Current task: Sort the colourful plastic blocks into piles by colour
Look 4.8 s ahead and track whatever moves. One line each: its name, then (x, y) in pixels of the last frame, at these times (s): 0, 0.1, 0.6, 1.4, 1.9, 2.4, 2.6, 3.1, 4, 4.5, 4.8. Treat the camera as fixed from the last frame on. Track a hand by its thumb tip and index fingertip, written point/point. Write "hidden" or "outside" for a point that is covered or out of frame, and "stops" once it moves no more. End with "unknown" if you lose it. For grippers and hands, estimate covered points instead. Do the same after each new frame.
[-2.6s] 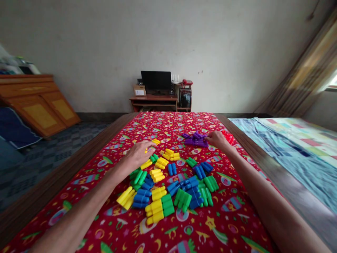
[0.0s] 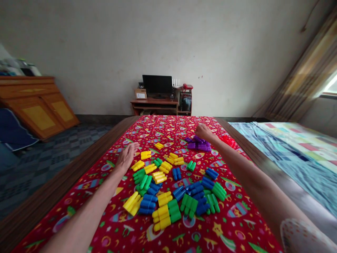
green block: hidden hidden hidden hidden hidden hidden hidden hidden (198, 173) (235, 158) (236, 160)
green block: (219, 191) (219, 191) (219, 191) (220, 194) (206, 193) hidden hidden hidden (203, 186) stops
green block: (213, 204) (213, 204) (213, 204) (213, 204) (209, 204) (199, 206) (199, 203) stops
green block: (189, 205) (189, 205) (189, 205) (189, 205) (187, 212) (180, 196) stops
green block: (174, 211) (174, 211) (174, 211) (174, 211) (174, 216) (170, 196) stops
yellow block: (161, 218) (161, 218) (161, 218) (161, 218) (161, 225) (163, 205) (163, 210) stops
yellow block: (159, 146) (159, 146) (159, 146) (165, 150) hidden hidden hidden hidden hidden hidden hidden
left hand: (133, 144)/(139, 144) (134, 144)/(139, 144) (138, 148)/(140, 147) (166, 146)/(170, 146) (164, 200)/(172, 176) (165, 195)/(168, 171) (142, 180)/(147, 166) (161, 168)/(165, 156) (166, 178)/(173, 174) stops
right hand: (196, 131)/(195, 132) (189, 133)/(189, 133) (187, 141)/(189, 141) (206, 164)/(196, 159) (205, 180)/(196, 168) (191, 175)/(187, 161) (195, 185)/(192, 169) (189, 182)/(185, 169) (201, 173)/(200, 177) (234, 162)/(237, 163) (219, 162)/(218, 158)

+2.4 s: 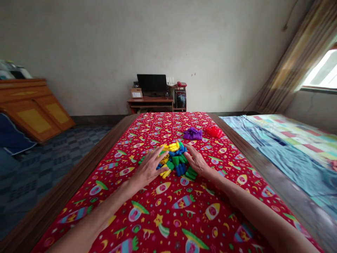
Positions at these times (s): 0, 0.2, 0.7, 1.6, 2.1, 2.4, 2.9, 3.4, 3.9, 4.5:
green block: hidden hidden hidden (190, 152) (220, 143) stops
green block: hidden hidden hidden (193, 160) (193, 160) (193, 160) (200, 153) (226, 146) (229, 147) (229, 147)
green block: (191, 174) (191, 172) (191, 172) (191, 172) (191, 172) (191, 172) (191, 172) (191, 172) (189, 173) (224, 140)
left hand: (166, 168)/(168, 153) (148, 160)/(151, 151) (162, 151)/(164, 143) (166, 158)/(171, 155) stops
right hand: (184, 154)/(182, 145) (188, 161)/(186, 151) (184, 161)/(180, 153) (192, 152)/(192, 157) (219, 145)/(222, 147) (207, 145)/(206, 143) (200, 157)/(196, 155) (229, 142)/(225, 139) (186, 180)/(186, 170) (223, 140)/(223, 139)

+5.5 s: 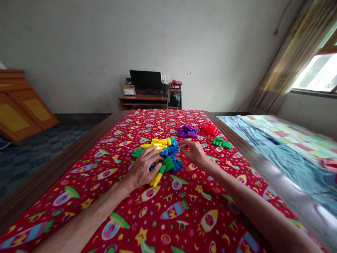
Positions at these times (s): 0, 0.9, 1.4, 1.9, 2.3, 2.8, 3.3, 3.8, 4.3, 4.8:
green block: (169, 163) (194, 145) (218, 143) (221, 145) hidden hidden hidden hidden hidden hidden
green block: (163, 169) (164, 175) (166, 172) (171, 171) (211, 138) (218, 141) hidden hidden hidden hidden
yellow block: (156, 179) hidden hidden (168, 174) (165, 172) stops
green block: hidden hidden hidden hidden hidden (146, 153) (167, 162) (229, 138) hidden hidden
green block: hidden hidden hidden hidden hidden hidden (139, 154) (139, 151) (138, 150) (163, 164)
green block: hidden hidden hidden hidden hidden hidden hidden (141, 159) (141, 159) (149, 159)
left hand: (161, 164)/(163, 162) (164, 179)/(170, 168) (164, 179)/(172, 158) (173, 176)/(172, 158) (159, 157)/(161, 153) (150, 155)/(147, 147) (169, 165)/(165, 150) (136, 152)/(137, 148) (141, 148)/(137, 143) (166, 166)/(168, 157)
right hand: (180, 150)/(176, 148) (194, 142)/(193, 139) (213, 136)/(211, 138) (171, 170)/(170, 172) (209, 131)/(209, 135) (222, 133)/(220, 135) (173, 166)/(171, 168) (231, 139)/(231, 139) (218, 136)/(218, 142) (169, 169)/(164, 158)

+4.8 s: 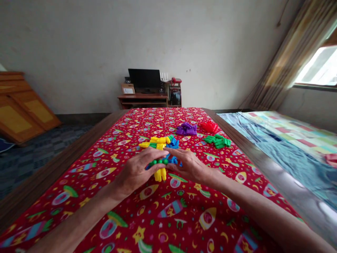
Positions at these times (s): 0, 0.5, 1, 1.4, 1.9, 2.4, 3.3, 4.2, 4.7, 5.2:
green block: (171, 138) (171, 138) (171, 138) (171, 138) (171, 138) (171, 138) (171, 138) (171, 138) (176, 137) (181, 136)
green block: (160, 162) (182, 138) (218, 137) hidden hidden hidden hidden hidden hidden hidden
green block: (148, 157) (157, 156) (150, 151) (168, 161) (170, 163) (220, 131) hidden hidden hidden hidden
green block: (153, 145) (153, 145) (153, 145) (153, 145) (153, 145) (153, 145) (158, 138) (225, 138) hidden hidden
left hand: (163, 164)/(165, 155) (162, 158)/(159, 157) (155, 155)/(153, 152) (168, 165)/(167, 165) (169, 167)/(167, 168) (157, 155)/(158, 154) (164, 138)/(162, 143) (169, 140)/(170, 143) (172, 135)/(173, 135) (182, 136)/(181, 134)
right hand: (167, 167)/(162, 156) (184, 140)/(185, 149) (218, 139)/(222, 141) (172, 164)/(169, 163) (173, 164)/(169, 161) (223, 130)/(221, 133) (195, 135)/(191, 137) (231, 135)/(231, 139) (227, 128)/(227, 134) (190, 143)/(188, 135)

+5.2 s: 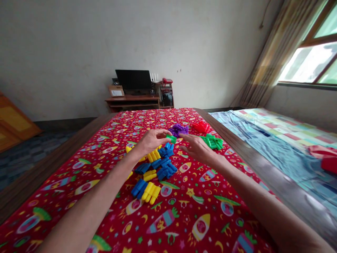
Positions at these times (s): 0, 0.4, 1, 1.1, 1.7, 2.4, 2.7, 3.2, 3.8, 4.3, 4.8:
green block: (172, 139) (201, 140) hidden hidden hidden hidden hidden hidden hidden hidden hidden
blue block: hidden hidden hidden (171, 169) (166, 170) (183, 150) (181, 147) (181, 147) hidden hidden hidden
blue block: hidden hidden hidden hidden hidden (170, 178) (170, 178) (175, 162) (179, 158) (182, 154) (182, 154)
blue block: hidden hidden hidden hidden hidden (153, 170) (153, 171) (154, 158) (170, 154) (186, 147) (185, 148)
blue block: hidden hidden hidden hidden hidden (155, 182) (155, 182) (155, 182) (155, 182) (155, 182) (156, 175)
left hand: (172, 139)/(172, 137) (175, 140)/(177, 138) (171, 155)/(172, 148) (169, 153)/(167, 152) (146, 157)/(150, 158) (151, 160)/(154, 159) (153, 177)/(159, 169) (153, 158)/(158, 150) (164, 165)/(166, 151) (153, 180)/(160, 172) (151, 173)/(156, 171)
right hand: (181, 147)/(178, 138) (202, 145)/(200, 144) (203, 141)/(205, 143) (193, 145)/(195, 148) (164, 175)/(153, 170) (186, 148)/(183, 149) (172, 169)/(173, 168) (176, 160)/(175, 159) (170, 156)/(167, 150) (190, 143)/(188, 146) (159, 187)/(149, 171)

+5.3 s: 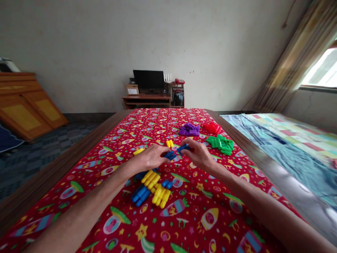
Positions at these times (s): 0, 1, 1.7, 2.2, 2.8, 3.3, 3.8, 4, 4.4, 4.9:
blue block: (169, 155) (179, 149) (191, 145) hidden hidden hidden hidden hidden hidden hidden
blue block: hidden (154, 168) (159, 168) (184, 149) hidden hidden hidden hidden hidden hidden
blue block: (141, 175) (141, 175) (141, 175) (141, 175) (145, 175) (188, 148) (190, 148) hidden hidden hidden
blue block: (167, 185) (167, 185) (167, 185) (167, 185) (167, 185) (167, 185) (167, 185) (168, 185) (172, 159) (198, 145)
left hand: (169, 160)/(171, 157) (168, 155)/(168, 153) (154, 166)/(158, 165) (162, 155)/(164, 154) (149, 169)/(151, 169) (165, 154)/(167, 151) (160, 162)/(163, 160) (165, 188)/(171, 178) (170, 162)/(173, 155) (142, 195)/(146, 182)
right hand: (183, 150)/(181, 147) (184, 153)/(183, 155) (180, 160)/(182, 163) (182, 152)/(179, 149) (188, 154)/(180, 155) (190, 150)/(193, 154) (206, 144)/(205, 145) (200, 146)/(201, 150) (176, 164)/(175, 164) (199, 145)/(201, 147)

